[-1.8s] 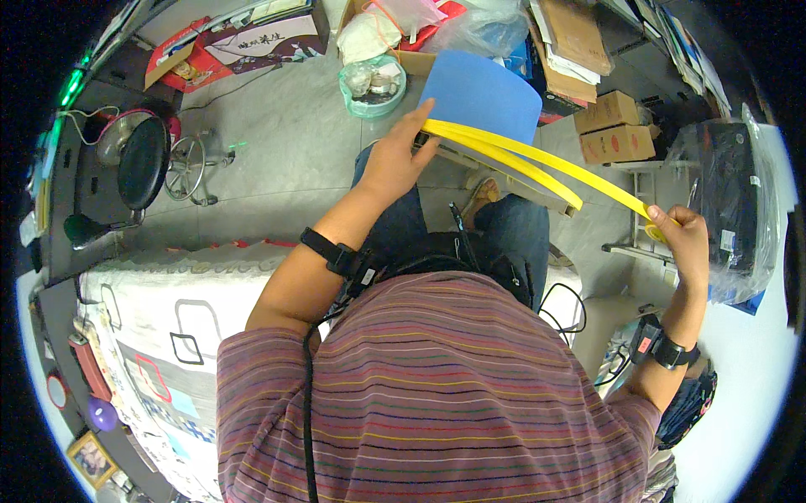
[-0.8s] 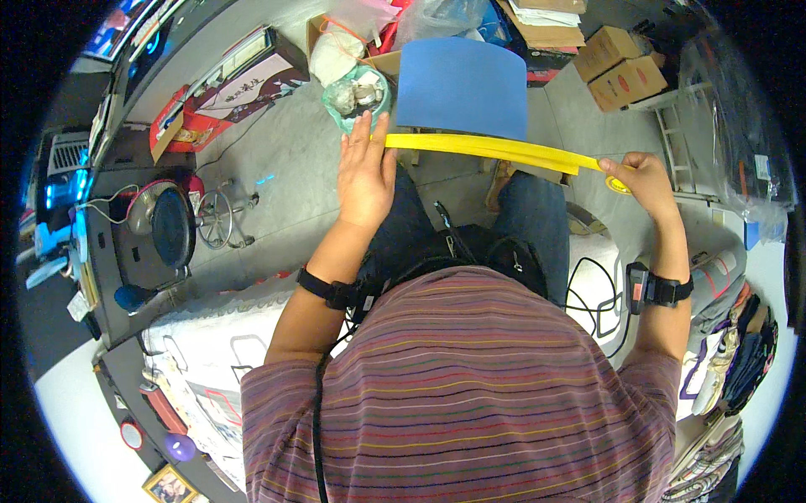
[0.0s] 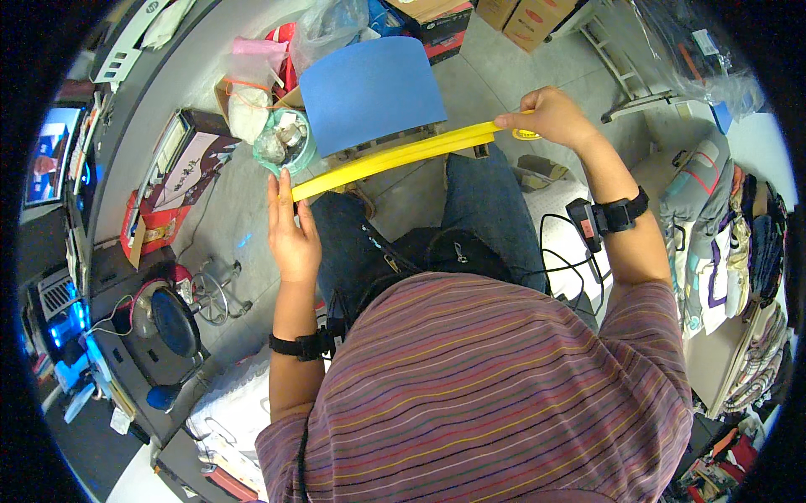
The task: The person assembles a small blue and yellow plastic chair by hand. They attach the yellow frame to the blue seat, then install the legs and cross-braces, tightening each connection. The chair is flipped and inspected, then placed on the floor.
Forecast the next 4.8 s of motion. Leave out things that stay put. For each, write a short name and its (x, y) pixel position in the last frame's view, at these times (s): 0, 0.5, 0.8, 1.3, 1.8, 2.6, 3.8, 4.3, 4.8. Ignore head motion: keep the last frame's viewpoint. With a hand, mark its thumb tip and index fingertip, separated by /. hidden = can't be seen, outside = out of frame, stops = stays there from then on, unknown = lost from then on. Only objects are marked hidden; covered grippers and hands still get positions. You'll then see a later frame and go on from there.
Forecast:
yellow tape roll: (526, 131) (517, 142) (515, 140) (517, 135) (520, 132) (500, 137) (505, 141) (483, 133) (464, 144)
left hand: (301, 198)/(285, 169) (303, 202)/(287, 172) (314, 199)/(282, 173) (339, 192)/(289, 165) (432, 180)/(393, 124) (410, 184)/(413, 129) (454, 172)/(476, 142) (457, 173)/(477, 146) (458, 180)/(482, 149)
right hand: (496, 124)/(534, 130) (491, 128)/(516, 139) (492, 125)/(519, 137) (495, 121)/(520, 133) (497, 117)/(518, 128) (475, 124)/(501, 132) (506, 130)/(499, 144) (471, 141)/(481, 142) (452, 148)/(460, 147)

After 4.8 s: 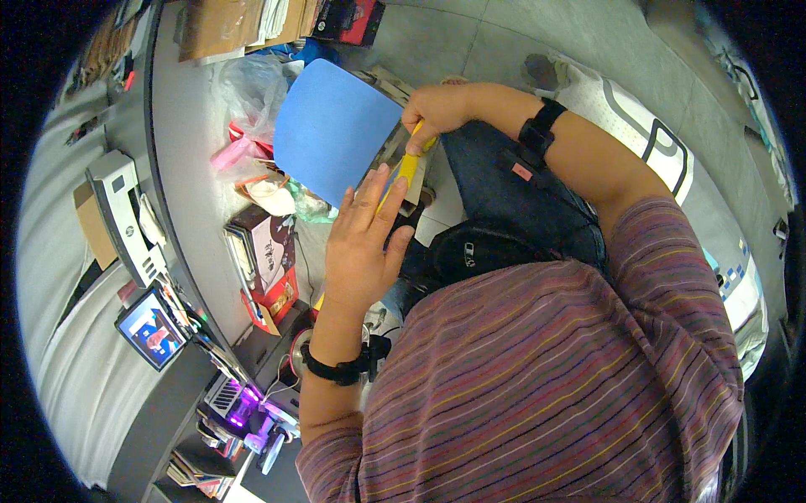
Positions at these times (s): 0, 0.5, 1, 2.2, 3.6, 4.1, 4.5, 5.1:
yellow tape roll: (423, 136) (424, 137) (418, 140) (427, 95) (409, 138) (414, 134) (413, 139) (417, 134)
left hand: (408, 226)/(405, 180) (414, 227)/(408, 181) (418, 231)/(410, 181) (409, 220)/(402, 176) (400, 217)/(384, 170) (424, 201)/(404, 138) (419, 197)/(382, 142) (415, 193)/(387, 156)
right hand: (409, 157)/(425, 137) (427, 142)/(433, 140) (422, 144)/(424, 134) (425, 110)/(429, 95) (408, 153)/(408, 143) (417, 151)/(418, 140) (416, 148)/(420, 139) (417, 144)/(422, 137)

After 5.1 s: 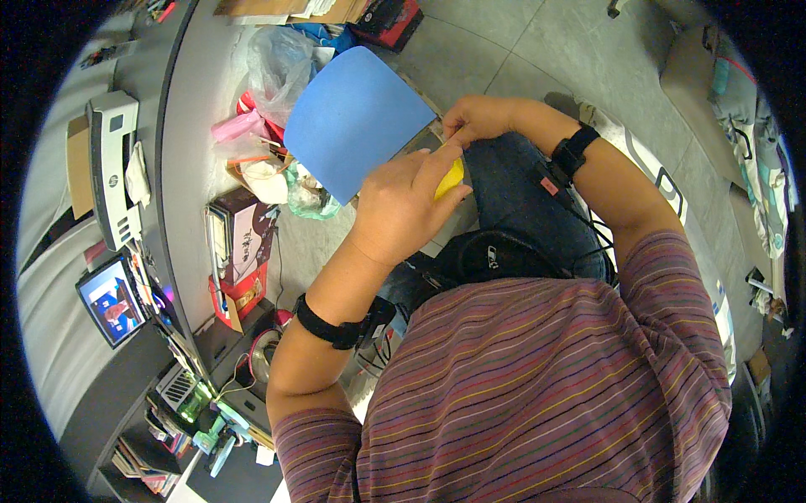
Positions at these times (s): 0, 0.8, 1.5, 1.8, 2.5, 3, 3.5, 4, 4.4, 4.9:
yellow tape roll: (451, 141) (450, 145) (446, 151) (441, 156) (425, 166) (380, 194) (349, 231) (329, 257) (329, 265) (320, 281)
left hand: (463, 192)/(451, 148) (329, 159)/(323, 148) (432, 175)/(442, 158) (433, 177)/(437, 170) (410, 192)/(418, 176) (353, 214)/(372, 200) (339, 259)/(343, 236) (335, 279)/(327, 264) (335, 284)/(324, 274) (329, 300)/(313, 289)
right hand: (450, 151)/(453, 145) (455, 150)/(451, 143) (457, 155)/(448, 147) (452, 148)/(438, 136) (460, 154)/(448, 125) (475, 150)/(450, 128) (483, 143)/(460, 126) (482, 138)/(461, 123) stops

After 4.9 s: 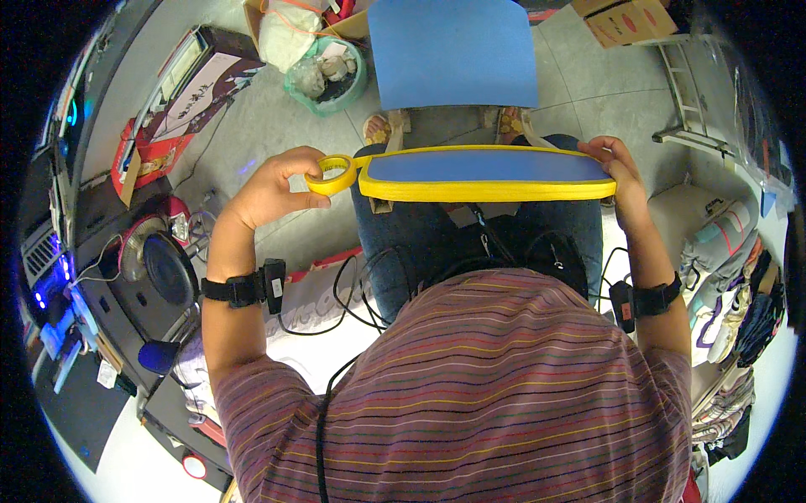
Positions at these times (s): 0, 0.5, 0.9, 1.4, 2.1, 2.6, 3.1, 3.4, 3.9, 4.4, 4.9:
yellow tape roll: (331, 175) (334, 179) (335, 178) (341, 176) (345, 174) (350, 170) (352, 169) (354, 170) (339, 169) (325, 163) (322, 173)
left hand: (326, 205)/(314, 180) (353, 207)/(318, 191) (363, 197)/(318, 197) (375, 195)/(332, 195) (379, 194)/(338, 188) (380, 191)/(336, 190) (382, 190)/(342, 178) (362, 195)/(346, 167) (342, 178)/(334, 165) (323, 170)/(321, 152) (311, 177)/(320, 151)
right hand: (605, 163)/(589, 140) (598, 163)/(578, 142) (574, 144)/(562, 141) (483, 147)/(490, 160) (337, 140)/(365, 161) (349, 162)/(364, 162) (449, 196)/(431, 144) (445, 192)/(438, 149) (442, 186)/(439, 150) (438, 185)/(440, 149) (434, 186)/(437, 154)

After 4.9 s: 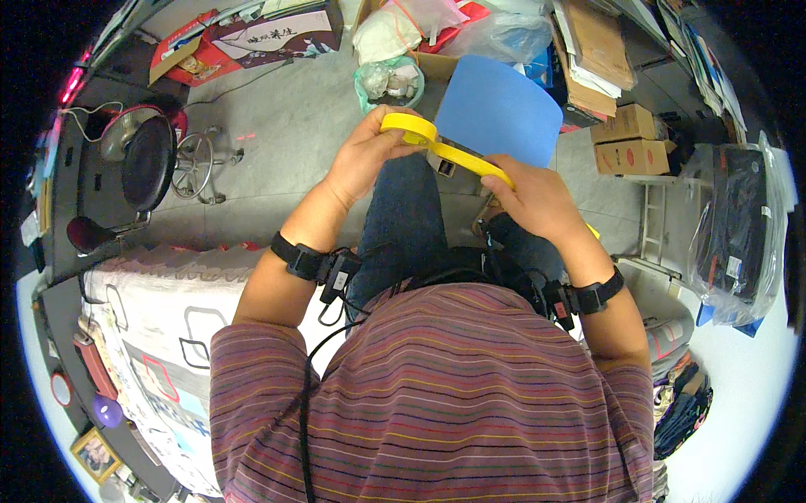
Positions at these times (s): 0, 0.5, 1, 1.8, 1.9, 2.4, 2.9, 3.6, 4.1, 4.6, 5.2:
yellow tape roll: (408, 130) (439, 137) (452, 142) (456, 137) (455, 138) (463, 145) (536, 185) (618, 233) (621, 249) (602, 242) (571, 233)
left hand: (401, 126)/(416, 114) (429, 140)/(442, 115) (447, 149)/(448, 124) (469, 183)/(460, 126) (467, 178)/(462, 135) (457, 166)/(454, 137) (454, 163)/(451, 138) (446, 160)/(446, 140) (438, 160)/(436, 138) (435, 160)/(431, 141) (431, 159)/(425, 139)
right hand: (487, 180)/(491, 165) (485, 179)/(488, 165) (459, 170)/(465, 129) (460, 158)/(459, 140) (457, 160)/(459, 143) (452, 158)/(461, 150) (518, 179)/(540, 200) (606, 226)/(619, 251) (611, 244)/(619, 257) (594, 236)/(600, 249) (571, 223)/(568, 232)

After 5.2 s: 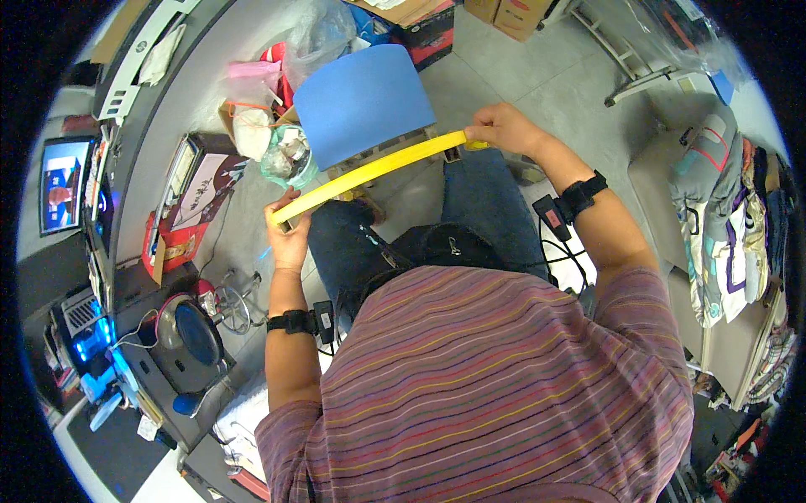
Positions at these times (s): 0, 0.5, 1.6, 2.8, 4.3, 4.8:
yellow tape roll: (477, 141) (478, 138) hidden (470, 137) (450, 141) (448, 135)
left hand: (309, 208)/(290, 202) (299, 197)/(276, 170) (484, 147)/(469, 124) (292, 151)/(276, 148) (443, 175)/(455, 128) (445, 164)/(457, 124)
right hand: (461, 134)/(478, 140) (462, 129)/(482, 134) (463, 126)/(470, 131) (453, 123)/(470, 132) (441, 139)/(450, 139) (435, 141)/(444, 136)

